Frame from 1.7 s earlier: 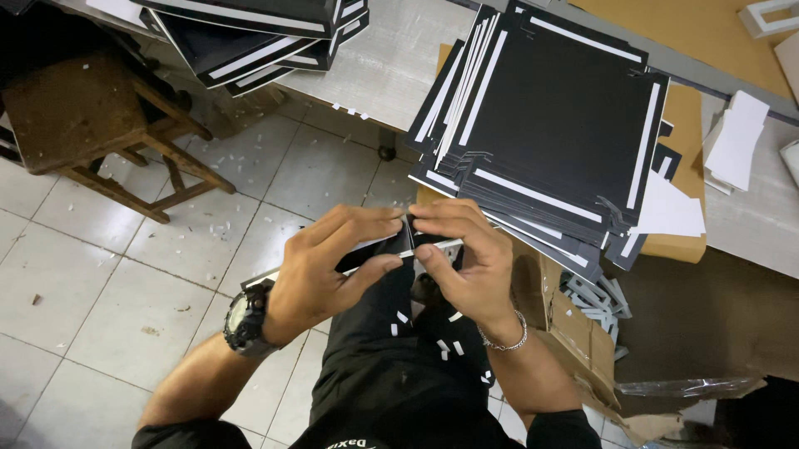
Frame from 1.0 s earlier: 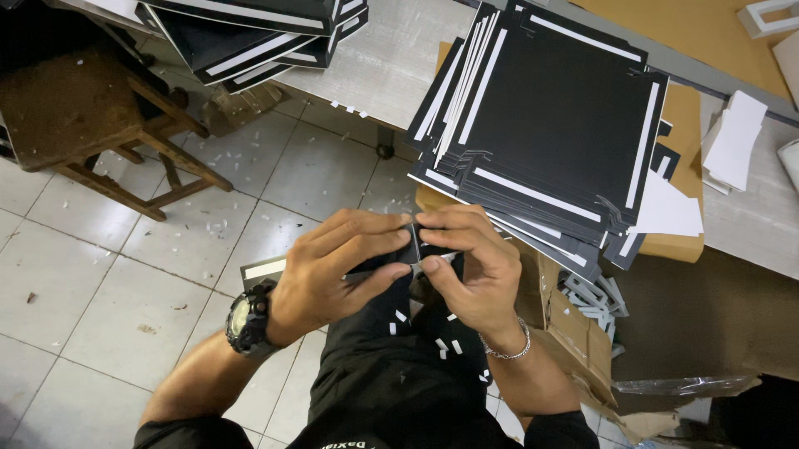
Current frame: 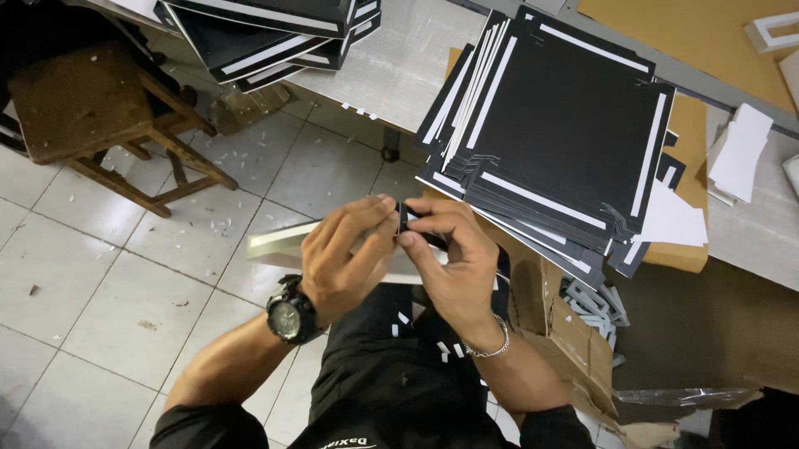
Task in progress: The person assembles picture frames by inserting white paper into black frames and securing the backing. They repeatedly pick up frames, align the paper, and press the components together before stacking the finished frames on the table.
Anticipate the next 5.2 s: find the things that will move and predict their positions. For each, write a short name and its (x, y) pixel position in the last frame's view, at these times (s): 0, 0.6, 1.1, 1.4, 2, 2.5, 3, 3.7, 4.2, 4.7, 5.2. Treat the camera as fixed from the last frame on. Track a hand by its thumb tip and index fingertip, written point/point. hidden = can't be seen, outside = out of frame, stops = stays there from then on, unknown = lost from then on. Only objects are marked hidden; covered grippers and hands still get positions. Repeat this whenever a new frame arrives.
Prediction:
folded black and white cardboard tray: (375, 252) (360, 232) (391, 251) (383, 269) (399, 286) (400, 282) (383, 242) (419, 264) (430, 233) (430, 247) (428, 250)
left hand: (397, 221)/(399, 222) (246, 146)/(236, 142) (355, 219)/(365, 167) (408, 165)/(421, 147) (428, 196)/(437, 164) (422, 203)/(432, 167) (357, 168)/(380, 150) (406, 219)/(410, 209) (427, 242)/(406, 214) (428, 240)/(423, 220) (426, 240)/(425, 220)
right hand: (399, 232)/(410, 227) (488, 235)/(524, 187) (444, 189)/(433, 185) (458, 167)/(471, 160) (438, 169)/(441, 168) (439, 178)/(443, 181) (463, 240)/(459, 233) (422, 209)/(425, 191) (429, 208)/(431, 208) (438, 213)/(436, 214) (447, 231)/(432, 215)

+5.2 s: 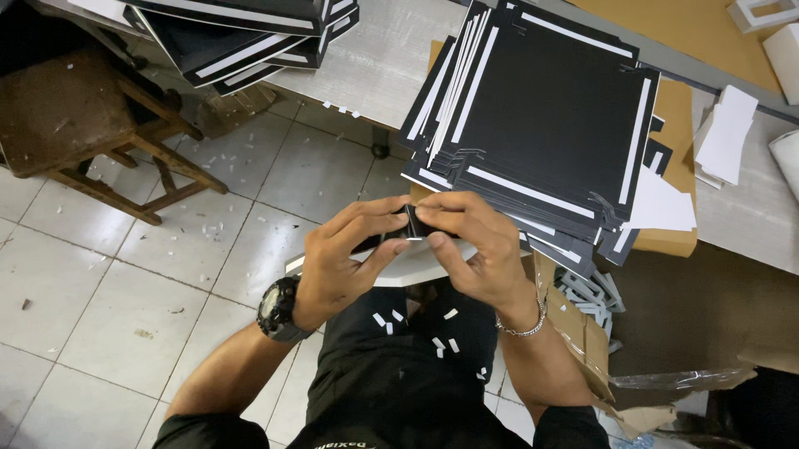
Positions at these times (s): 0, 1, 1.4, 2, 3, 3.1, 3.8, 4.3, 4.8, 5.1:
folded black and white cardboard tray: (409, 249) (400, 280) (367, 288) (147, 219) (251, 1) outside stops
black cardboard blank with white tape strips: (551, 117) (551, 117) (551, 117) (551, 117) (551, 117) (551, 117) (551, 117) (547, 113) (547, 104) (551, 100)
left hand: (408, 239)/(405, 219) (392, 227)/(391, 215) (357, 228)/(354, 191) (109, 266)/(128, 227) unknown
right hand: (427, 229)/(413, 214) (397, 220)/(393, 213) (377, 207)/(378, 202) (339, 197)/(340, 159) (507, 198)/(527, 166) (517, 211)/(542, 165) (517, 221)/(519, 191) (531, 213)/(525, 191) (549, 198)/(552, 198) (550, 182)/(574, 148)

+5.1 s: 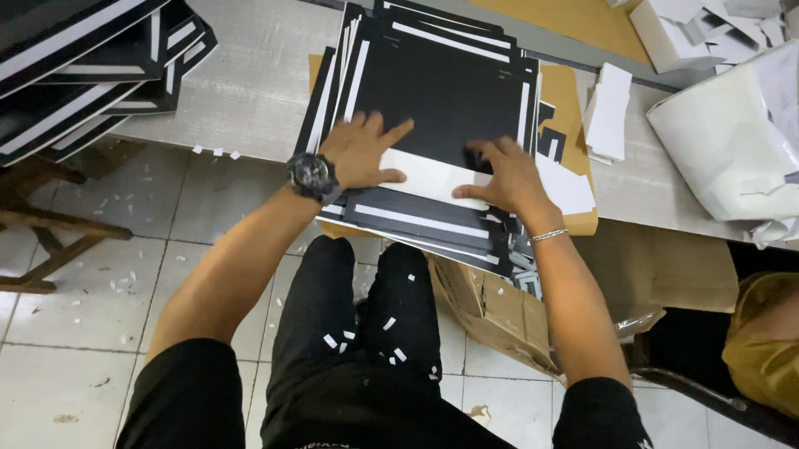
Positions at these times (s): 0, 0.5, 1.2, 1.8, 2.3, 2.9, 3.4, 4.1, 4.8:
left hand: (406, 176)/(407, 136) (394, 160)/(406, 134) (397, 179)/(410, 151) (392, 174)/(398, 167) (391, 174)/(399, 165) (394, 172)/(397, 166) (381, 195)/(402, 179) (374, 198)/(399, 180) (393, 158)/(406, 148)
right hand: (452, 194)/(470, 154) (387, 219)/(398, 172) (430, 186)/(433, 157) (429, 182)/(433, 176) (457, 190)/(455, 175) (473, 190)/(468, 180) (464, 210)/(459, 198) (459, 226)/(469, 190) (434, 182)/(442, 166)

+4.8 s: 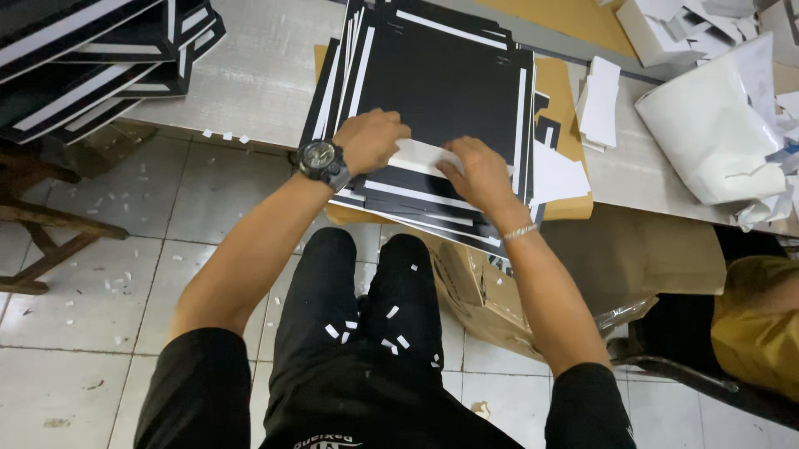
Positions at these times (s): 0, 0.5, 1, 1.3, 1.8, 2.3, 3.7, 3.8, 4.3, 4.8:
black cardboard blank with white tape strips: (439, 97) (440, 93) (441, 97) (437, 96) (435, 95) (438, 101) (446, 131) (442, 134) (437, 121) (437, 111)
left hand: (396, 146)/(408, 136) (396, 149)/(403, 136) (399, 151)/(402, 148) (373, 182)/(402, 161) (365, 181)/(397, 161) (431, 180)/(447, 157) (369, 207)/(389, 167) (365, 199)/(385, 170) (369, 174)/(370, 174) (382, 154)/(377, 106)
right hand: (436, 167)/(444, 153) (434, 159)/(439, 150) (457, 166)/(465, 164) (436, 210)/(453, 172) (430, 201)/(446, 164) (537, 192)/(536, 169) (475, 219)/(469, 200) (475, 222)/(469, 201) (486, 200)/(481, 198) (475, 180)/(492, 156)

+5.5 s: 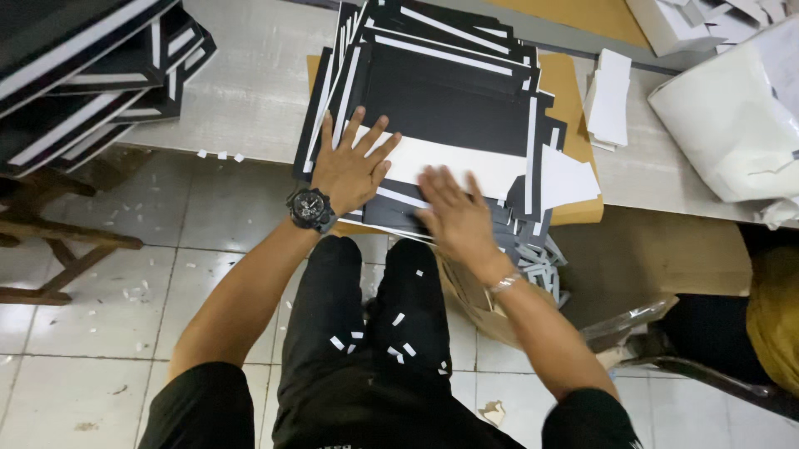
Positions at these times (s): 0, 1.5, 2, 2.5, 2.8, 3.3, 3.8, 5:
left hand: (387, 160)/(397, 134) (381, 170)/(391, 158) (394, 152)/(402, 149) (405, 169)/(415, 168) (405, 165)/(418, 165) (380, 172)/(387, 174) (375, 197)/(402, 172) (391, 197)/(403, 174)
right hand: (417, 208)/(419, 172) (425, 175)/(417, 156) (442, 171)/(444, 159) (446, 180)/(450, 173) (480, 183)/(484, 174) (482, 185)/(480, 179) (487, 232)/(473, 191) (356, 148)/(372, 141)

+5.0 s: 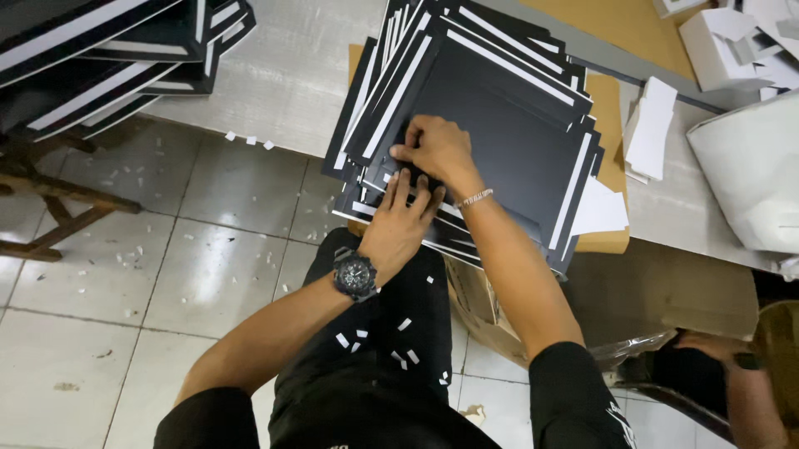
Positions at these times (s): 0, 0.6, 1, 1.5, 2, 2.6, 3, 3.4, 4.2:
black cardboard blank with white tape strips: (481, 135) (486, 133) (489, 136) (495, 144) (484, 150) (477, 133) (474, 132) (476, 132) (475, 138)
left hand: (425, 210)/(441, 189) (418, 213)/(438, 192) (414, 211)/(437, 193) (429, 212)/(434, 174) (424, 213)/(427, 188) (428, 172)/(436, 158) (415, 168)/(424, 163) (417, 168)/(421, 163) (403, 210)/(442, 183)
right hand: (394, 153)/(410, 148) (500, 207)/(522, 197) (537, 227)/(558, 216) (481, 248)/(499, 206) (482, 250)/(487, 216) (479, 184)/(480, 168) (458, 181)/(463, 171) (496, 188)/(495, 177) (490, 214)/(491, 204)

